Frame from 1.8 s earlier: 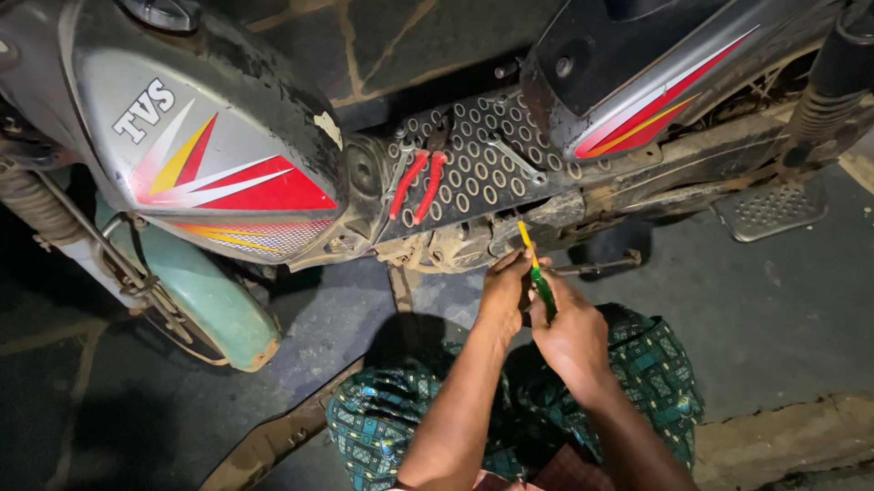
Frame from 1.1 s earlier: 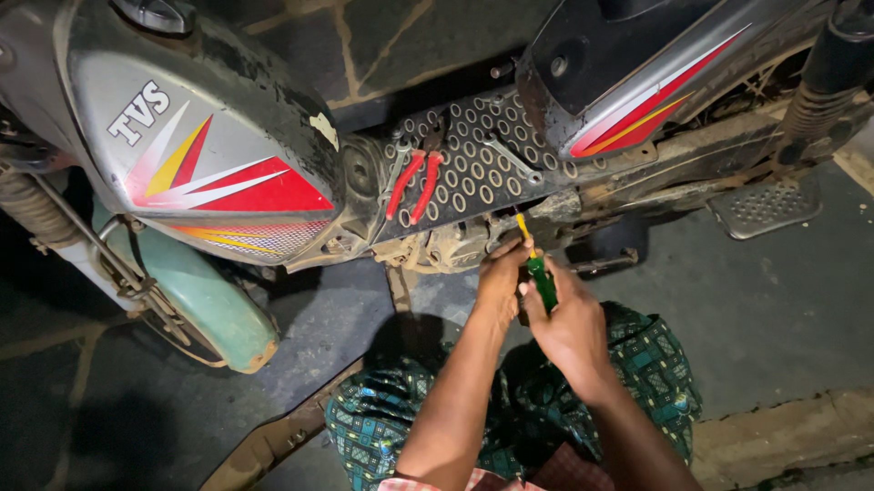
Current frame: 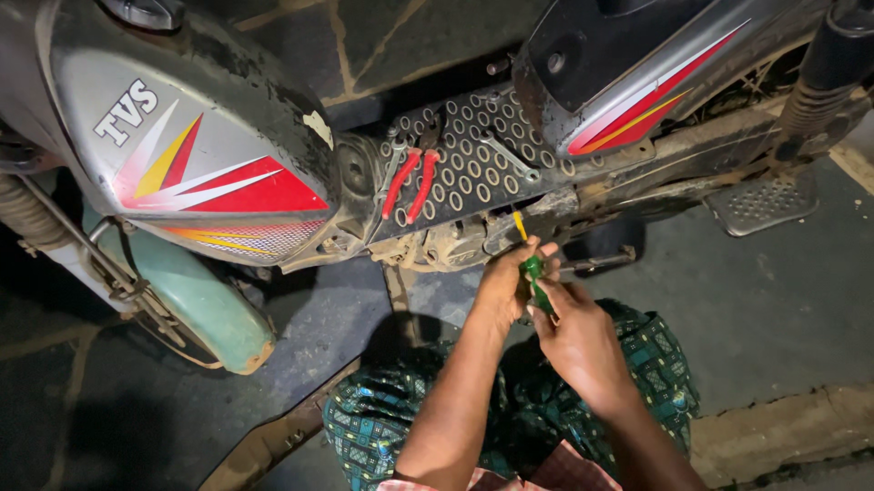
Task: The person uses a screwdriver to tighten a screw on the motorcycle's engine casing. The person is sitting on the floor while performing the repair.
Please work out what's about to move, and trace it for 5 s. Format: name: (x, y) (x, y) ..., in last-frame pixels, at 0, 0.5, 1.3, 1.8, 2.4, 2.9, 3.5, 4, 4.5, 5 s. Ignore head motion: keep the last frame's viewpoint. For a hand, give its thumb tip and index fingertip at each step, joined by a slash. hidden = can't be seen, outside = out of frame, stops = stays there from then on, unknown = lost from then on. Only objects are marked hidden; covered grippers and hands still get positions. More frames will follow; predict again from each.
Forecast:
green-handled screwdriver with yellow shaft: (530, 259) (532, 252) (539, 248) (545, 248) (552, 240) (546, 236) (543, 251) (536, 250) (532, 249) (531, 245)
left hand: (530, 240)/(542, 240) (523, 249)/(543, 248) (530, 242)/(546, 240) (543, 234)/(557, 236) (547, 228)/(559, 232) (538, 224)/(549, 226) (541, 236)/(546, 239) (528, 239)/(543, 234) (526, 233)/(538, 239) (524, 234)/(532, 231)
right hand: (535, 309)/(540, 275) (543, 291)/(545, 259) (536, 278)/(554, 248) (542, 281)/(556, 251) (555, 266)/(565, 245) (549, 254)/(560, 234) (546, 275)/(558, 251) (537, 274)/(547, 253) (535, 287)/(545, 253) (527, 284)/(549, 245)

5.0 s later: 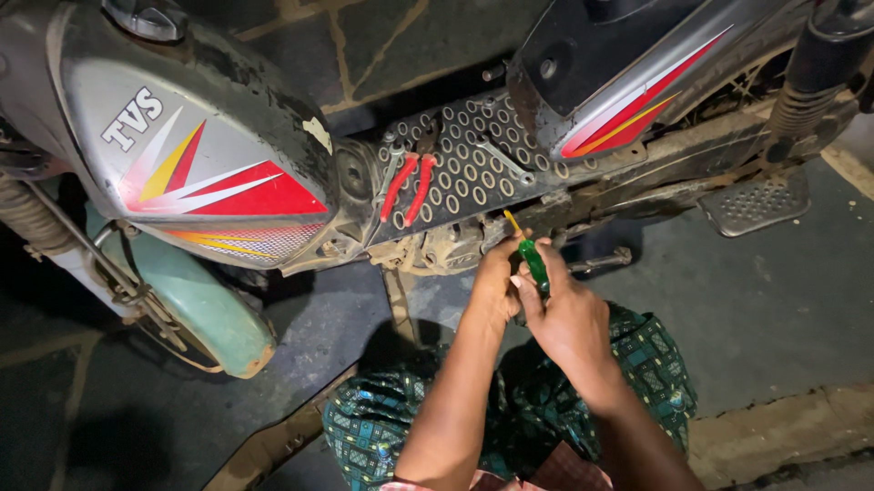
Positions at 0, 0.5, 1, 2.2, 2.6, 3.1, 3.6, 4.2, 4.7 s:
green-handled screwdriver with yellow shaft: (526, 245) (530, 247) (535, 248) (536, 243) (548, 235) (550, 233) (547, 233) (549, 230) (540, 233)
left hand: (519, 235)/(527, 232) (524, 234)/(531, 235) (530, 241)/(546, 231) (528, 235)/(536, 235) (545, 265)/(539, 232) (556, 259)/(570, 226) (552, 254)/(568, 224) (555, 253)/(562, 218) (549, 251)/(553, 225)
right hand: (522, 283)/(543, 244) (529, 289)/(545, 244) (538, 275)/(550, 249) (543, 284)/(544, 259) (556, 260)/(569, 250) (560, 258)/(575, 246) (562, 258)/(575, 240) (567, 255)/(571, 238) (541, 265)/(567, 243)

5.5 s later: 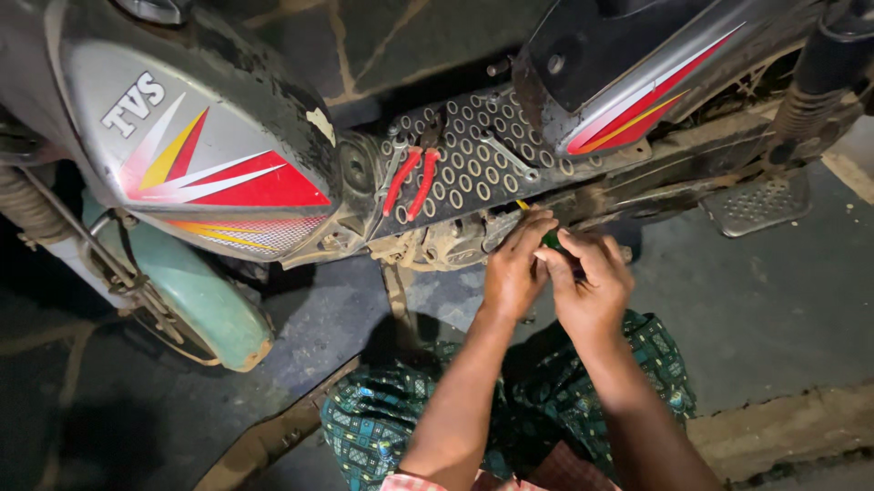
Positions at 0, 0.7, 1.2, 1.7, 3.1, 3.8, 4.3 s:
left hand: (544, 252)/(552, 219) (546, 249)/(560, 216) (545, 250)/(558, 216) (546, 240)/(553, 201) (570, 244)/(574, 205) (557, 249)/(559, 214) (551, 268)/(554, 231)
right hand: (546, 250)/(563, 235) (552, 243)/(573, 230) (550, 245)/(570, 234) (550, 228)/(571, 215) (562, 247)/(581, 231) (566, 251)/(569, 235) (552, 268)/(559, 254)

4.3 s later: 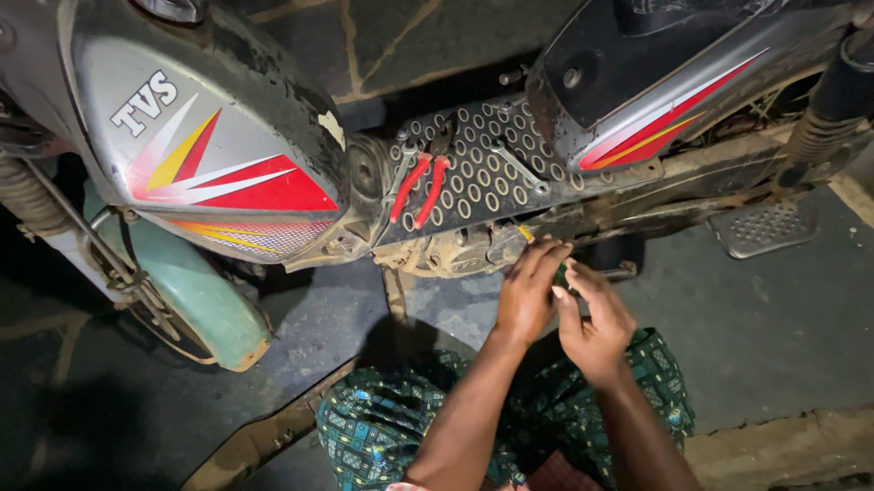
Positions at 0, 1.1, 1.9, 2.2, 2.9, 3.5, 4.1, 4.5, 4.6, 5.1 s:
green-handled screwdriver with yellow shaft: (548, 259) (528, 271) (521, 278) (524, 275) (518, 272) (507, 275) (503, 282) (497, 280) (498, 278) (490, 277)
left hand: (561, 284)/(566, 247) (541, 279)/(539, 255) (534, 286)/(535, 264) (539, 279)/(535, 252) (532, 284)/(533, 255) (518, 284)/(518, 265) (514, 290)/(512, 268) (516, 296)/(508, 269) (513, 290)/(503, 268) (505, 294)/(492, 274)
right hand: (563, 285)/(571, 272) (526, 306)/(539, 288) (504, 320)/(531, 296) (521, 311)/(529, 294) (528, 311)/(531, 300) (495, 307)/(523, 286) (490, 317)/(507, 300) (497, 322)/(494, 307) (490, 319)/(499, 308) (494, 327)/(484, 310)

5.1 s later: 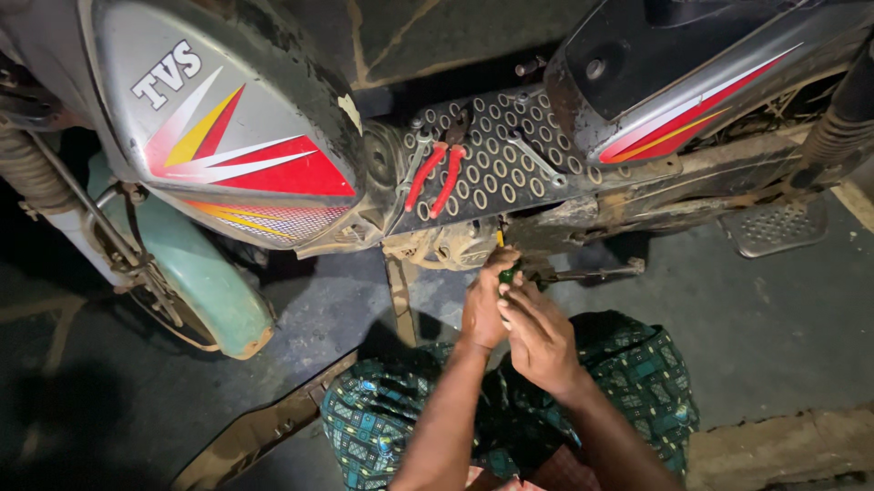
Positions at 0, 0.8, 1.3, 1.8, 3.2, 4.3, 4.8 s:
green-handled screwdriver with yellow shaft: (508, 269) (487, 272) (488, 277) (495, 282) (531, 266) stops
left hand: (521, 286)/(508, 266) (503, 284)/(493, 266) (503, 291)/(498, 271) (502, 285)/(504, 263) (541, 279)/(539, 252) (541, 285)/(550, 251) (538, 284)/(542, 242)
right hand: (512, 319)/(504, 301) (476, 318)/(464, 304) (477, 324)/(467, 316) (467, 316)/(493, 302) (523, 289)/(554, 276) (540, 288)/(565, 276) (540, 298)/(542, 279)

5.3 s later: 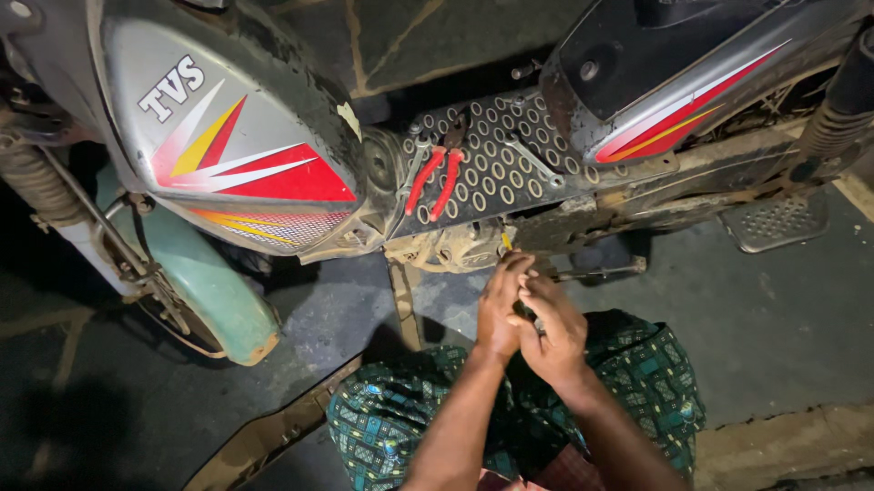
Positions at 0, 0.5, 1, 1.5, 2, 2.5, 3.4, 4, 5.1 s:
green-handled screwdriver with yellow shaft: (518, 276) (515, 274) (514, 271) (513, 258) (507, 261) (503, 272) (516, 273) (516, 273) (526, 264)
left hand: (533, 287)/(529, 257) (527, 280)/(525, 256) (529, 285)/(527, 249) (522, 275)/(521, 243) (511, 277)/(515, 250) (511, 285)/(513, 263) (521, 291)/(523, 267) (527, 289)/(520, 264) (535, 282)/(543, 243)
right hand: (511, 310)/(525, 290) (509, 304)/(527, 289) (534, 295)/(537, 284) (525, 289)/(529, 264) (517, 293)/(526, 273) (492, 305)/(525, 286) (521, 315)/(529, 294) (504, 307)/(529, 292) (538, 295)/(535, 271)

